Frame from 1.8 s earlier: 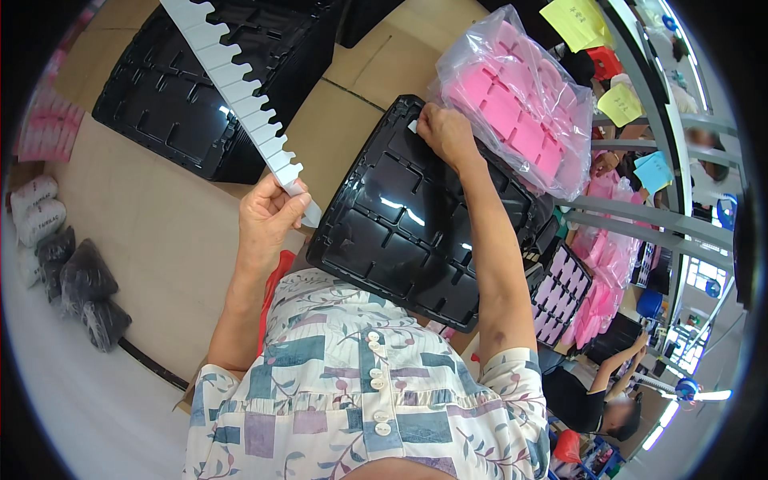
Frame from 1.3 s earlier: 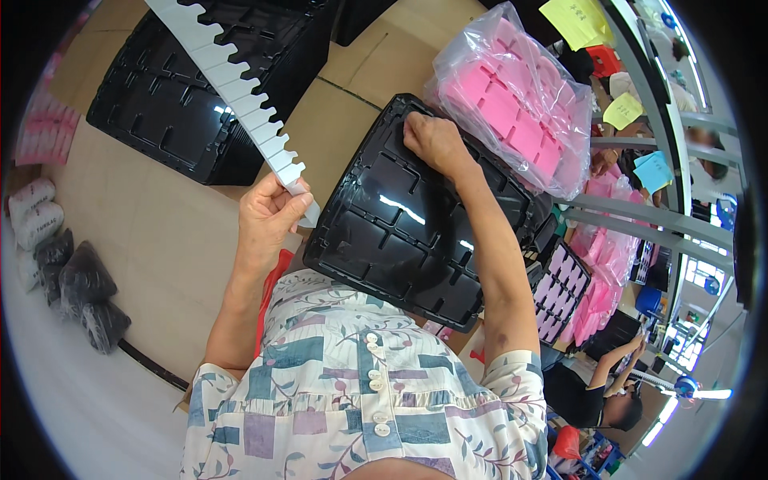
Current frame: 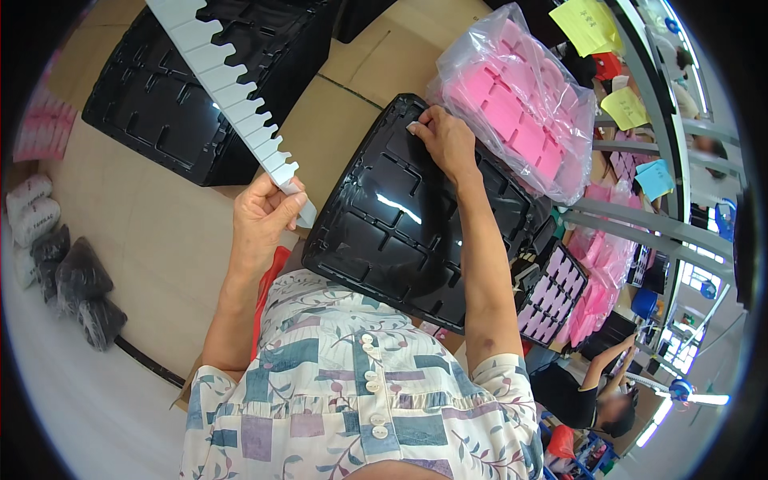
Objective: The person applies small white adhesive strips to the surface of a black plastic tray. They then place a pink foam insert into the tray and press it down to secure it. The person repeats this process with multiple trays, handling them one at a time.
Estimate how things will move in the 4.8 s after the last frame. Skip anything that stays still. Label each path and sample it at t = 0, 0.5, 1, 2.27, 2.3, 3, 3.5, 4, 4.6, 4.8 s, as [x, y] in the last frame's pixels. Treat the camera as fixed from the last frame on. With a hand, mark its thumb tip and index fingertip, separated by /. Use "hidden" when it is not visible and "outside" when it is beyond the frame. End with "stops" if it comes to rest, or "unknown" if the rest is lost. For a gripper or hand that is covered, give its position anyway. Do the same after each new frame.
long white notched adhesive strip: [230, 96] [234, 96] [238, 89] [297, 97] [290, 101] [181, 128] [172, 148] [188, 150] [202, 144] [203, 150]
small white adhesive tab: [412, 127] [416, 154] [421, 188] hidden hidden hidden hidden hidden hidden hidden
small white adhesive tab: hidden hidden hidden [339, 185] [338, 185] [516, 224] [509, 203] stops
left hand: [304, 195]/[299, 185] [303, 191]/[300, 181] [318, 191]/[318, 177] [329, 184]/[333, 178] [329, 183]/[334, 178] [292, 220]/[298, 222] [314, 240]/[315, 245] [331, 244]/[331, 248] [338, 244]/[338, 246] [337, 247]/[338, 249]
right hand: [414, 126]/[426, 123] [408, 132]/[416, 131] [422, 179]/[419, 178] [342, 195]/[347, 192] [341, 195]/[347, 192] [523, 224]/[520, 226] [514, 200]/[516, 199] [507, 200]/[513, 202] [510, 203]/[517, 207] [513, 195]/[518, 199]

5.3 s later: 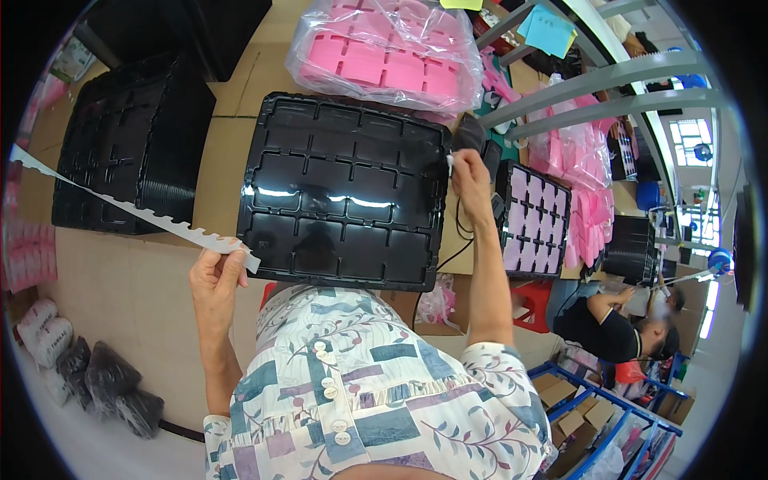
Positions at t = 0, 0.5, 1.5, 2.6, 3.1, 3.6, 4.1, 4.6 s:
long white notched adhesive strip: [125, 206] [174, 158] [165, 179] [147, 255] [161, 250] [100, 243] [94, 152] [94, 152]
small white adhesive tab: [450, 161] [308, 217] hidden hidden hidden hidden hidden hidden
small white adhesive tab: hidden hidden [271, 242] [407, 254] [448, 253] hidden hidden hidden
left hand: [238, 249]/[242, 244] [255, 229]/[265, 229] [253, 224]/[269, 234] [269, 294]/[275, 296] [265, 289]/[271, 292] [171, 265]/[182, 263] [279, 233]/[276, 221] [351, 117]/[345, 106]
right hand: [453, 161]/[451, 162] [305, 200]/[301, 219] [289, 252]/[285, 255] [415, 248]/[418, 245] [454, 250]/[453, 255] [469, 292]/[475, 291] [453, 163]/[448, 161] [402, 85]/[407, 82]

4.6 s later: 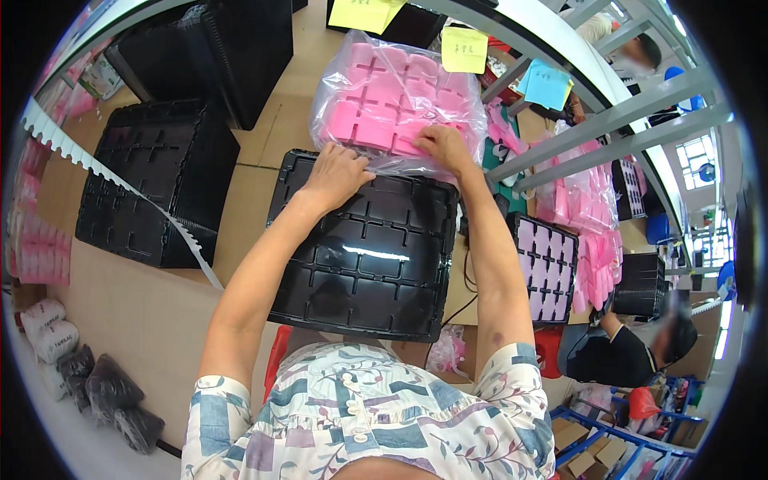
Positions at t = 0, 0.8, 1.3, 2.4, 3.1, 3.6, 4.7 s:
pink slotted foam insert: [400, 106] [400, 99] [377, 186] [360, 247] stops
left hand: [368, 176]/[363, 165] [330, 96]/[345, 101] [276, 211]/[281, 205] [275, 282]/[264, 255] [277, 285]/[266, 261] [278, 284]/[269, 264] [314, 330]/[302, 294]
right hand: [416, 144]/[421, 141] [450, 128]/[447, 131] [449, 205]/[421, 191] [428, 304]/[442, 289] [427, 301]/[439, 294] [426, 303]/[435, 297] [408, 347]/[421, 314]

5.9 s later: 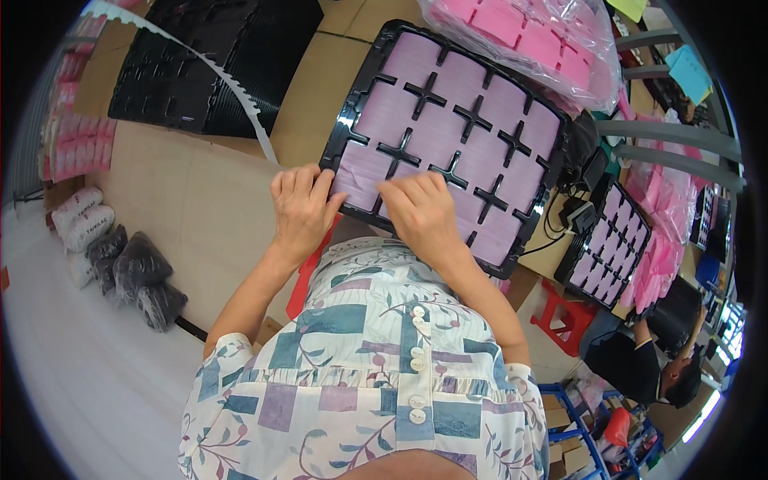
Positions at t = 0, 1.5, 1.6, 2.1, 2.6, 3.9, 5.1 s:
black plastic tray: [454, 149] [454, 149] [454, 149] [454, 149] [454, 149] [598, 267] [609, 249]
pink slotted foam insert: [454, 149] [454, 149] [454, 149] [454, 149] [454, 149] [598, 268] [611, 249]
left hand: [339, 195]/[331, 179] [368, 214]/[360, 184] [372, 200]/[364, 167] [416, 104]/[412, 63] [411, 94]/[404, 59] [574, 256]/[584, 210] [575, 260]/[596, 235]
right hand: [391, 199]/[387, 188] [382, 201]/[379, 174] [390, 200]/[390, 173] [540, 155]/[547, 142] [526, 148]/[543, 132] [612, 300]/[616, 298] [621, 272]/[629, 272]

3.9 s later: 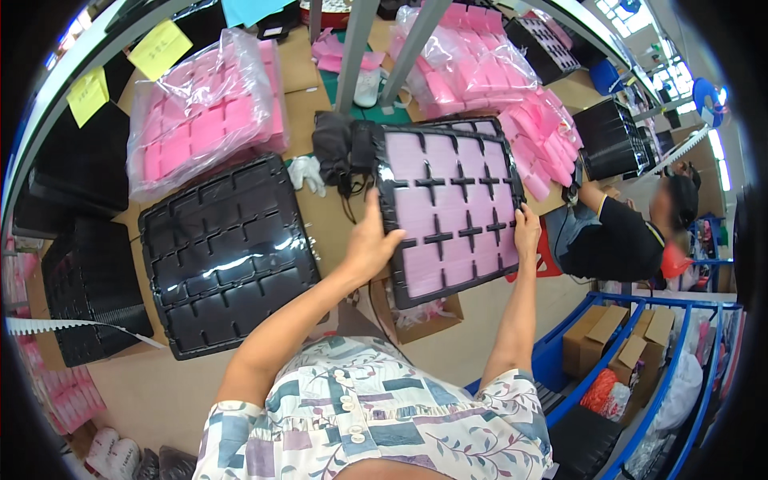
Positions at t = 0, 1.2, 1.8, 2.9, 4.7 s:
long white notched adhesive strip: [84, 323] [84, 323] [83, 313] [101, 366] [85, 341]
black plastic tray: [451, 211] [442, 187] stops
pink slotted foam insert: [451, 211] [444, 185] stops
left hand: [401, 234]/[371, 190] [383, 245]/[373, 207] [103, 318]/[91, 308] [174, 348]/[172, 339] [167, 336]/[164, 331]
right hand: [519, 211]/[523, 203] [512, 177]/[520, 169] [195, 330]/[189, 330] [201, 360]/[204, 361] [292, 348]/[295, 351]

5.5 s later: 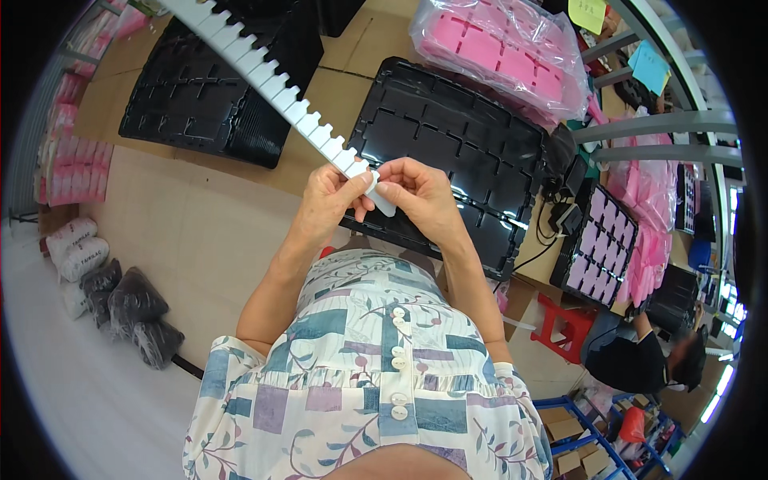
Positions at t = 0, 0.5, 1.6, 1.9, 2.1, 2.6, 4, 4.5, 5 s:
long white notched adhesive strip: [276, 91] [273, 100] [231, 133] [242, 128] [247, 127] [264, 134] [266, 99] [252, 105] [266, 100]
small white adhesive tab: [372, 179] [373, 176] [362, 201] [363, 202] [362, 203] [363, 203] hidden hidden hidden
left hand: [364, 173]/[370, 174] [369, 173]/[372, 180] [303, 175]/[304, 177] [310, 172]/[311, 173] [310, 168]/[311, 171] [315, 171]/[315, 175] [337, 148]/[337, 153] [342, 170]/[343, 174] [350, 166]/[351, 170]
right hand: [384, 184]/[379, 176] [387, 184]/[388, 176] [372, 197]/[375, 195] [374, 194]/[376, 190] [372, 198]/[373, 195] [374, 200]/[378, 197] [370, 164]/[370, 163] [414, 81]/[419, 81] [406, 89]/[412, 86]

